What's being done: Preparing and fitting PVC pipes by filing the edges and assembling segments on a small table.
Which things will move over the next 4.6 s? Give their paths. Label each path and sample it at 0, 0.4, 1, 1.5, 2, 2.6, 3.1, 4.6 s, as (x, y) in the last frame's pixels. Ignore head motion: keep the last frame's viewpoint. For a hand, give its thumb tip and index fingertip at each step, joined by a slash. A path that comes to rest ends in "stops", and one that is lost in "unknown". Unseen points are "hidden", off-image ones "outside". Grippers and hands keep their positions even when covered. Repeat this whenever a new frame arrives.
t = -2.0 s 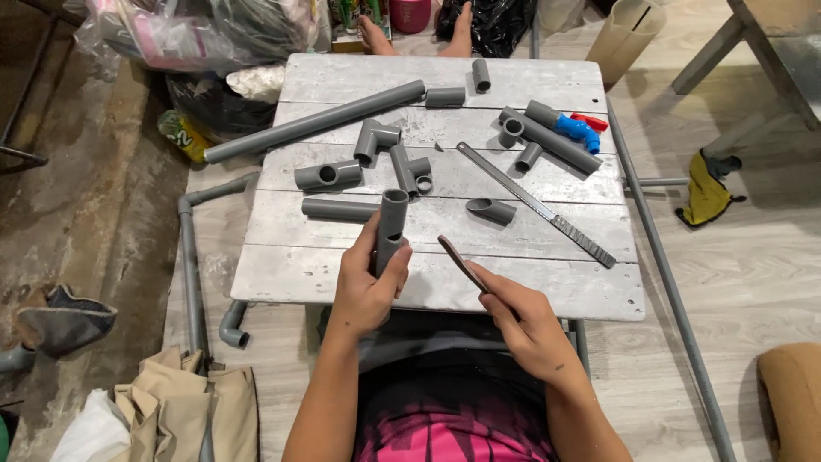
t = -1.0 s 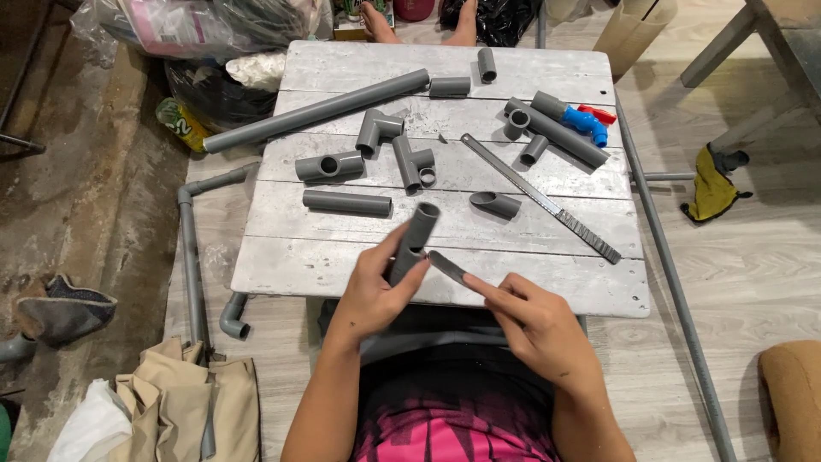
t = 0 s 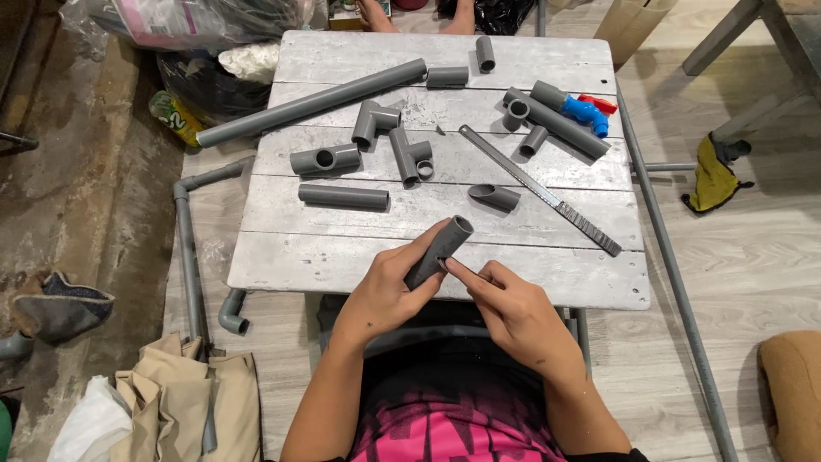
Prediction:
left hand: (438, 273)/(449, 222) (439, 259)/(442, 206) (439, 261)/(445, 208) (445, 267)/(456, 210) (445, 267)/(454, 213) (441, 264)/(452, 210) (447, 258)/(451, 209) (448, 272)/(459, 218)
right hand: (478, 289)/(447, 262) (484, 285)/(455, 260) (487, 286)/(453, 259) (482, 285)/(451, 256) (483, 285)/(459, 257) (485, 280)/(457, 256) (488, 280)/(466, 259) (488, 289)/(462, 264)

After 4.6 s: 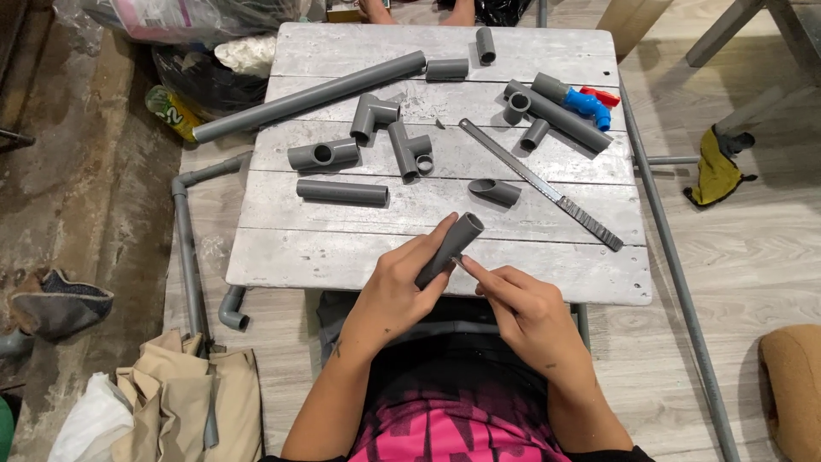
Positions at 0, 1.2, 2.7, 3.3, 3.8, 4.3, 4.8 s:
gray PVC pipe with side hole and angled end: (449, 249) (452, 246) (364, 216) (281, 249) (236, 255) (238, 283) (211, 308)
small flat dark file: (463, 264) (466, 261) (504, 259) (674, 243) (646, 242) (659, 267) (652, 267)
small white plank table: (441, 158) (441, 158) (441, 158) (446, 165) (447, 168) (455, 190) (449, 181)
left hand: (448, 268)/(459, 214) (448, 266)/(460, 213) (385, 226)/(362, 177) (291, 219)/(300, 231) (240, 214)/(240, 244) (244, 240)/(248, 267) (208, 280)/(210, 284)
right hand: (488, 285)/(462, 260) (483, 277)/(459, 252) (517, 283)/(504, 255) (649, 243)/(650, 242) (636, 244)/(643, 281) (645, 266)/(648, 307) (635, 264)/(632, 300)

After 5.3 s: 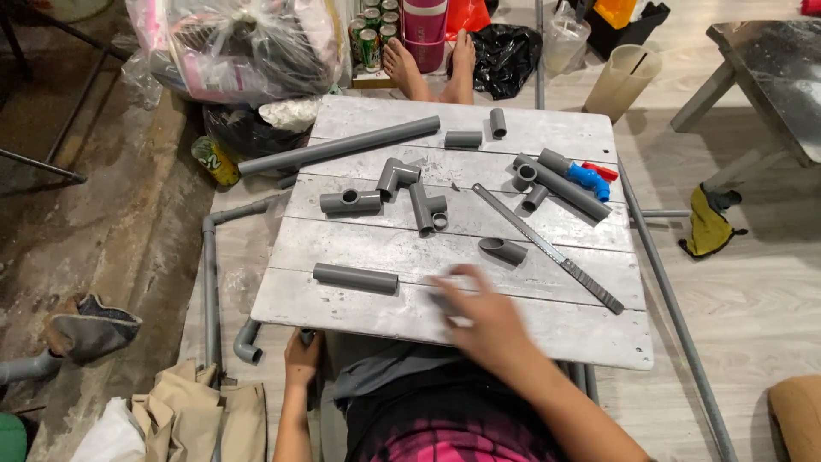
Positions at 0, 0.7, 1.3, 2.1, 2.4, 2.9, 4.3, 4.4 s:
gray PVC pipe with side hole and angled end: (307, 338) (277, 339) (246, 341) (248, 295) (248, 312) (245, 335) (286, 277) (333, 272)
small flat dark file: (446, 305) (449, 266) (465, 268) (636, 281) (651, 295) (656, 308) (495, 286) (499, 274)
small white plank table: (458, 222) (457, 222) (457, 225) (457, 227) (458, 246) (450, 264) (449, 250) (449, 250)
medium straight gray PVC pipe: (355, 278) (422, 264) (425, 268) (424, 305) (424, 305) (424, 305) (494, 284) (501, 283)
left hand: (318, 331)/(313, 321) (349, 348)/(358, 345) (256, 321)/(248, 315) (273, 270)/(269, 271) (271, 297)/(272, 321) (267, 326)/(260, 361) (324, 282)/(304, 282) (367, 278)/(351, 285)
right hand: (445, 319)/(428, 283) (455, 281)/(445, 256) (459, 282)/(455, 252) (616, 274)/(639, 273) (623, 288)/(639, 288) (629, 303)/(633, 306) (513, 308)/(485, 273) (511, 301)/(487, 263)

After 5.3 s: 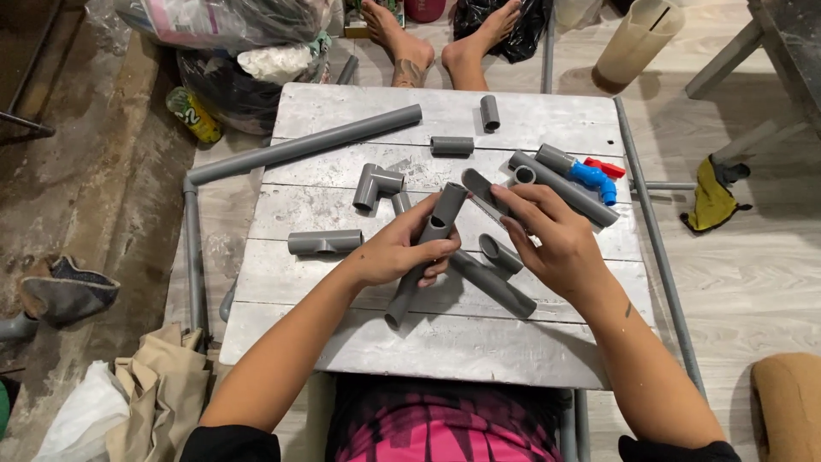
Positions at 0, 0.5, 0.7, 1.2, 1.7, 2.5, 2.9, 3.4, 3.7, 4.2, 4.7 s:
gray PVC pipe with side hole and angled end: (425, 254) (412, 236) (412, 234) (410, 235) (422, 250) (423, 249) (420, 249) (425, 253) stops
small flat dark file: (490, 198) (460, 284) (444, 303) (462, 259) (461, 229) (446, 229) (444, 235) (445, 236) (444, 237) stops
medium straight gray PVC pipe: (494, 285) (483, 305) (472, 305) (480, 257) (479, 264) stops
left hand: (453, 246)/(472, 205) (441, 216)/(437, 171) (436, 214)/(436, 168) (430, 213)/(432, 171) (449, 237)/(453, 189) (456, 243)/(457, 179) (448, 249)/(459, 182) (448, 254)/(463, 186) (457, 262)/(471, 194) (455, 259)/(468, 191) (450, 261)/(467, 188)
right hand: (505, 217)/(493, 186) (462, 297)/(454, 273) (472, 319)/(443, 284) (488, 273)/(464, 246) (491, 251)/(461, 213) (480, 246)/(458, 235) (482, 248)/(460, 237) (482, 247)/(459, 238) (477, 252)/(457, 238) stops

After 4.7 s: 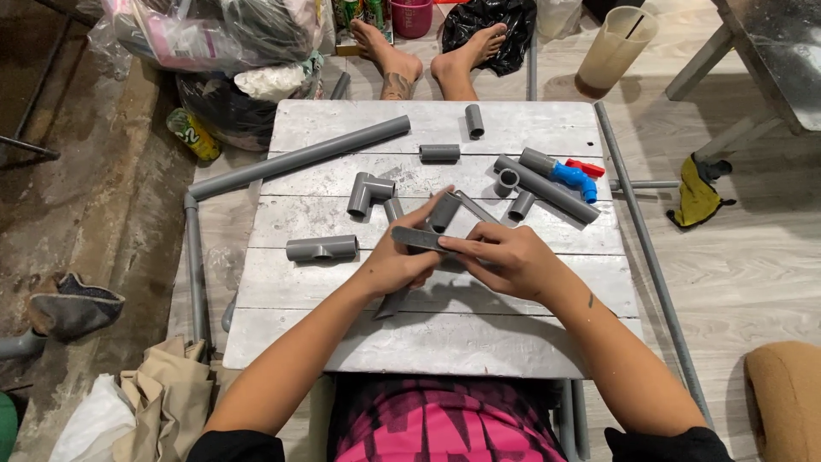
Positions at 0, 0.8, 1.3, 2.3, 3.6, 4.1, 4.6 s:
gray PVC pipe with side hole and angled end: (418, 254) (412, 250) (406, 244) (405, 207) (404, 206) (414, 212) (414, 212)
small flat dark file: (430, 240) (448, 221) (438, 230) (444, 225) (447, 223) (437, 227) (441, 227)
left hand: (439, 259)/(453, 190) (432, 250)/(446, 181) (426, 244)/(436, 175) (413, 223)/(411, 162) (411, 221)/(406, 163) (415, 229)/(418, 174) (415, 227)/(419, 175)
right hand: (463, 250)/(440, 241) (479, 237)/(458, 224) (474, 243)/(451, 230) (481, 238)/(453, 223) (487, 238)/(459, 225) (472, 247)/(439, 228) (479, 243)/(448, 226)

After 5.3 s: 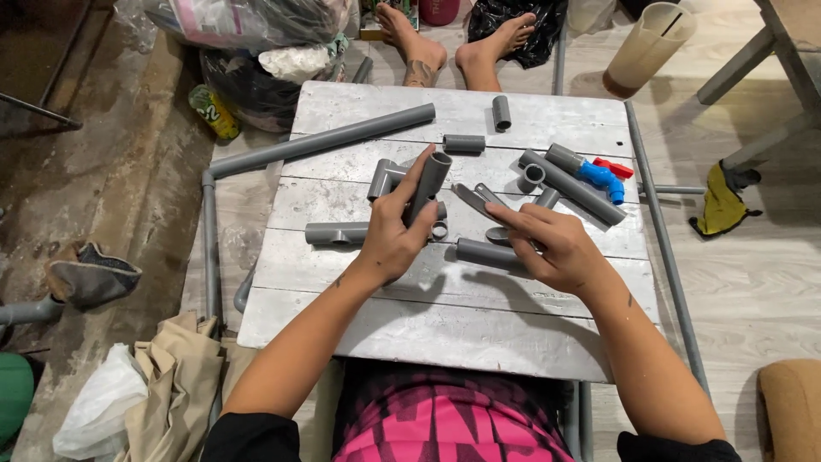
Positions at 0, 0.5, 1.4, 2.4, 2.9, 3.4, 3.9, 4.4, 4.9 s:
gray PVC pipe with side hole and angled end: (426, 193) (415, 214) (421, 225) (431, 243) (433, 244) (432, 243) (439, 247) (445, 250) (444, 240)
small flat dark file: (481, 205) (476, 206) (465, 212) (454, 229) (455, 226) (457, 222) (455, 225) (449, 226) (485, 201)
left hand: (432, 205)/(432, 153) (426, 187)/(431, 153) (443, 214)/(437, 160) (452, 250)/(478, 189) (457, 247)/(474, 186) (457, 241)/(467, 178) (459, 249)/(476, 190) (465, 254)/(480, 198) (474, 239)/(482, 178)
right hand: (514, 230)/(488, 206) (508, 230)/(484, 207) (496, 235)/(472, 211) (490, 245)/(462, 230) (490, 244)/(463, 226) (491, 243)/(466, 224) (488, 243)/(465, 225) (484, 243)/(460, 226) (504, 230)/(483, 198)

